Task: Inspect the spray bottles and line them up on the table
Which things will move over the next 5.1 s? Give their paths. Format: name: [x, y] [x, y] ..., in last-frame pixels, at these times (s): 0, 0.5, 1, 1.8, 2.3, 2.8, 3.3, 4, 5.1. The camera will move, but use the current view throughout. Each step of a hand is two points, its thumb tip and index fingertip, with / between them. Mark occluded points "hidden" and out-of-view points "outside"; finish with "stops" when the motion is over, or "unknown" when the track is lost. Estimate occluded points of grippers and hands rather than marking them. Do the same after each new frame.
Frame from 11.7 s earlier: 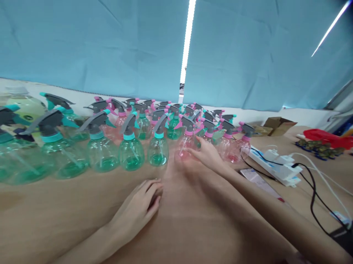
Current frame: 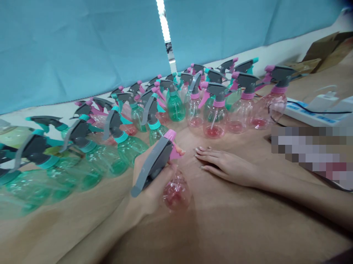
pink spray bottle with grey head: [172, 180] [172, 181] [183, 176] [198, 169] [195, 139] [185, 127] [185, 127] stops
pink spray bottle with grey head: [216, 115] [216, 115] [216, 115] [216, 115] [216, 115] [216, 115] [216, 115] [216, 115] [199, 190]
right hand: [203, 169]/[193, 157] [203, 169]/[194, 156] [203, 170]/[193, 159] [186, 188]/[192, 155] [191, 152]/[197, 136] [185, 134]/[188, 122] [194, 136]/[192, 119] [213, 118]/[220, 99] unknown

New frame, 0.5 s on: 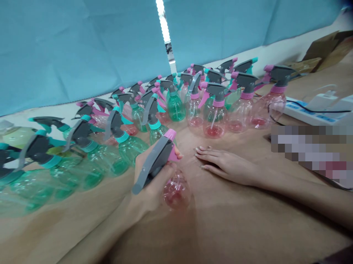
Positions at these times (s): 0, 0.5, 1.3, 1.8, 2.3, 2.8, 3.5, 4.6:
pink spray bottle with grey head: [172, 179] [183, 174] [198, 167] [195, 139] [185, 127] [185, 126] stops
pink spray bottle with grey head: [216, 115] [216, 115] [216, 115] [216, 115] [216, 115] [216, 115] [215, 115] [199, 188]
right hand: [203, 168]/[194, 156] [203, 170]/[194, 158] [186, 187]/[192, 154] [191, 151]/[197, 136] [185, 134]/[188, 122] [194, 135]/[192, 118] [213, 117]/[219, 99] unknown

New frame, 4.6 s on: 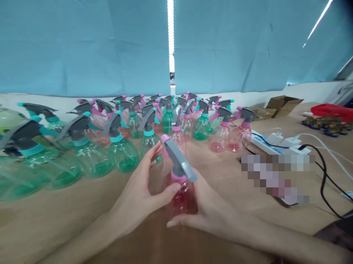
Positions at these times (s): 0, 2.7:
pink spray bottle with grey head: [181, 189] [139, 184]
left hand: [174, 182]/[160, 146] [148, 166]/[146, 171]

